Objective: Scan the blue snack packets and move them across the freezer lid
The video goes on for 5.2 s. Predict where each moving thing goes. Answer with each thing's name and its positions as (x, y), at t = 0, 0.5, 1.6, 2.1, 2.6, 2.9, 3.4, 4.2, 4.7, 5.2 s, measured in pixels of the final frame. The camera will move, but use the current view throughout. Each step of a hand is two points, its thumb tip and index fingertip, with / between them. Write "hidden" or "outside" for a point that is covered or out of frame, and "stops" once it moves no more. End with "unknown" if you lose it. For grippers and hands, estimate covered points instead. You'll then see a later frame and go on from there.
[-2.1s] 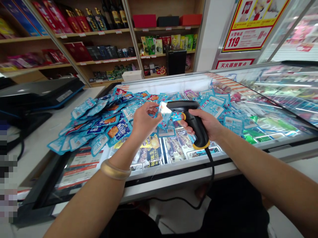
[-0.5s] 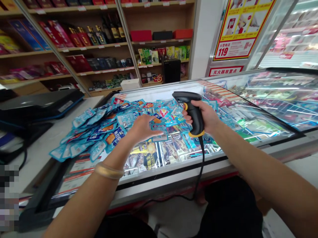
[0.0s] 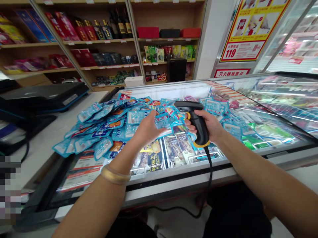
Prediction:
black and yellow barcode scanner: (198, 122) (196, 128) (208, 122) (249, 118) (249, 116) (248, 114) (208, 113) (196, 125) (196, 132) (197, 131)
blue snack packet: (162, 122) (152, 116) (166, 111) (211, 119) (214, 121) (214, 121) hidden hidden hidden hidden
blue snack packet: (136, 118) (136, 118) (136, 118) (136, 118) (136, 118) (136, 118) (141, 117) (150, 116) (155, 118) (156, 117)
left hand: (167, 129)/(161, 116) (157, 115)/(147, 107) (168, 107)/(162, 102) (218, 129)/(211, 105) (220, 129)/(213, 103) (219, 131)/(211, 104) (154, 113)/(149, 102) (147, 109)/(141, 113) (154, 112)/(150, 116) (154, 111)/(150, 115)
right hand: (193, 112)/(189, 116) (190, 119)/(186, 123) (204, 111)/(198, 117) (245, 107)/(239, 110) (247, 106)/(241, 109) (246, 104)/(239, 106) (203, 102)/(199, 106) (190, 116)/(187, 121) (186, 124)/(184, 130) (187, 123)/(185, 129)

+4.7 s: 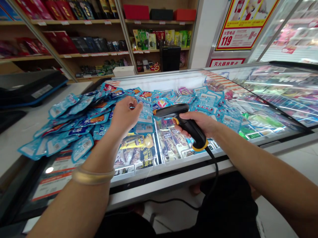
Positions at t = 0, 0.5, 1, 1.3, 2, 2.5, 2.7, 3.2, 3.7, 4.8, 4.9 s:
black and yellow barcode scanner: (189, 126) (190, 124) (243, 108) (246, 114) (249, 107) (191, 113) (191, 119) (192, 122) (190, 130) (242, 110) (241, 112)
blue snack packet: (144, 111) (145, 110) (201, 99) (208, 102) (208, 106) hidden hidden hidden hidden hidden hidden
blue snack packet: (143, 128) (143, 128) (143, 128) (143, 128) (143, 128) (143, 128) (148, 122) (147, 123) (146, 123) (206, 107) (207, 107)
left hand: (142, 104)/(138, 109) (143, 103)/(138, 108) (201, 92)/(195, 90) (216, 136)/(209, 105) (212, 120)/(202, 94) (155, 126)/(147, 110) (152, 130)/(144, 112) (149, 108)/(147, 107) (148, 108)/(147, 108) (211, 122)/(199, 102) (212, 124)/(200, 101)
right hand: (178, 117)/(177, 123) (179, 116)/(177, 122) (239, 95)/(230, 100) (242, 102)/(236, 106) (246, 94)/(239, 98) (186, 101)/(182, 106) (183, 109)/(180, 115) (184, 113)/(180, 119) (179, 123)/(178, 128) (240, 97)/(232, 101) (239, 100)/(231, 104)

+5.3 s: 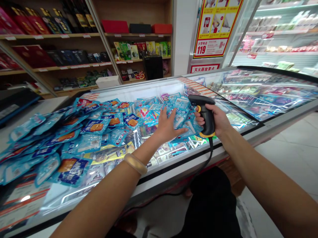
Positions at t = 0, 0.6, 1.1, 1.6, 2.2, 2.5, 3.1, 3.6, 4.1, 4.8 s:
black and yellow barcode scanner: (207, 116) (214, 111) (215, 111) (195, 112) (172, 122) (172, 123) (171, 126) (172, 125) (210, 108) (214, 112)
blue snack packet: (117, 138) (117, 138) (117, 138) (122, 128) (128, 118) (130, 113) (140, 118) (142, 119) (180, 101) (184, 106)
left hand: (187, 130)/(175, 110) (203, 124)/(196, 103) (198, 124)/(193, 104) (145, 120)/(139, 109) (134, 126)/(138, 119) (139, 119)/(137, 121) (144, 128)/(139, 133) (146, 127)/(143, 130) (179, 108)/(176, 91) (201, 126)/(194, 106)
right hand: (203, 106)/(199, 108) (214, 100)/(208, 104) (215, 100)/(209, 103) (190, 100)/(186, 104) (166, 113)/(163, 117) (167, 115)/(163, 119) (166, 117)/(164, 122) (166, 116)/(164, 121) (207, 97)/(202, 101) (212, 102)/(208, 105)

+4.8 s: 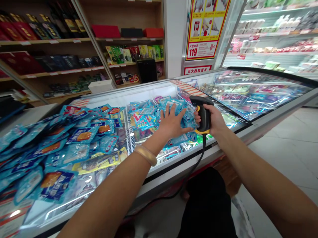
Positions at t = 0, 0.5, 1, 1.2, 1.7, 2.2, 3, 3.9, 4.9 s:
black and yellow barcode scanner: (203, 114) (187, 112) (151, 130) (151, 131) (151, 132) (151, 131) (150, 133) (192, 112) (206, 112)
blue snack packet: (82, 136) (82, 136) (95, 133) (99, 132) (111, 129) (113, 129) (123, 127) (165, 111) (177, 118)
left hand: (192, 129)/(185, 109) (134, 122)/(129, 108) (101, 135)/(99, 129) (91, 130)/(94, 124) (113, 127)/(112, 128) (108, 124)/(109, 125) (126, 135)/(124, 134) (163, 116)/(160, 104) (185, 128)/(177, 108)
right hand: (201, 105)/(198, 108) (183, 102)/(180, 105) (144, 121)/(143, 126) (144, 123)/(143, 127) (145, 122)/(142, 126) (145, 122)/(143, 126) (142, 124)/(141, 130) (190, 102)/(185, 105) (205, 104)/(201, 107)

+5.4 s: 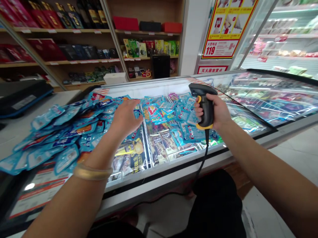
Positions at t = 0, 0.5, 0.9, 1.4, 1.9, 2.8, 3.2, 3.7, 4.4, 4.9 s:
black and yellow barcode scanner: (206, 105) (168, 125) (169, 125) (170, 124) (170, 125) (223, 112) (222, 109) (204, 112) (166, 133) (166, 133)
blue snack packet: hidden hidden (135, 109) (142, 117) (143, 118) (193, 106) (193, 103) hidden hidden hidden
blue snack packet: (104, 142) (104, 142) (104, 142) (104, 142) (104, 142) (104, 142) (104, 142) (104, 142) (124, 163) (135, 128)
left hand: (142, 115)/(141, 103) (130, 123)/(132, 113) (131, 111)/(131, 117) (138, 118)/(140, 120) (140, 118)/(140, 123) (207, 127)/(202, 108) (207, 123)/(200, 104) (154, 120)/(151, 109) (131, 144)/(131, 147) (132, 127)/(127, 122)
right hand: (204, 94)/(199, 99) (161, 115)/(159, 120) (164, 115)/(162, 121) (164, 115)/(162, 121) (163, 115)/(161, 122) (222, 103)/(217, 106) (221, 100)/(217, 103) (201, 101)/(197, 105) (159, 123)/(157, 128) (161, 123)/(159, 128)

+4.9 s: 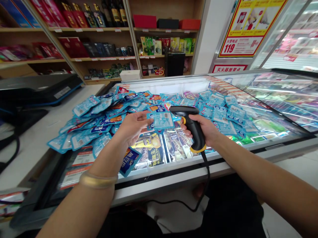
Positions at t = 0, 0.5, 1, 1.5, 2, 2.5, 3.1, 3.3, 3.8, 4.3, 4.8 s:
black and yellow barcode scanner: (193, 127) (195, 127) (195, 128) (245, 108) (246, 106) (250, 106) (202, 147) (198, 153) stops
blue snack packet: (161, 120) (160, 115) (161, 115) (208, 97) (221, 104) (219, 103) hidden hidden hidden hidden hidden
blue snack packet: (129, 161) (129, 161) (129, 161) (129, 161) (129, 161) (129, 161) (130, 165) (129, 166) (123, 150) (156, 141) (165, 135)
left hand: (160, 119)/(153, 114) (157, 124)/(155, 117) (157, 123)/(154, 117) (203, 105)/(200, 97) (220, 117)/(217, 102) (200, 119)/(199, 102) (140, 166)/(136, 145) (139, 166)/(137, 148) (133, 139)/(133, 136) (153, 120)/(150, 125) (159, 117)/(157, 121)
right hand: (188, 117)/(185, 122) (190, 117)/(185, 121) (189, 118)/(184, 123) (245, 96)/(238, 100) (247, 96)/(242, 101) (250, 95)/(244, 99) (194, 136)/(189, 139) (189, 142)/(185, 146) (189, 145)/(186, 149) stops

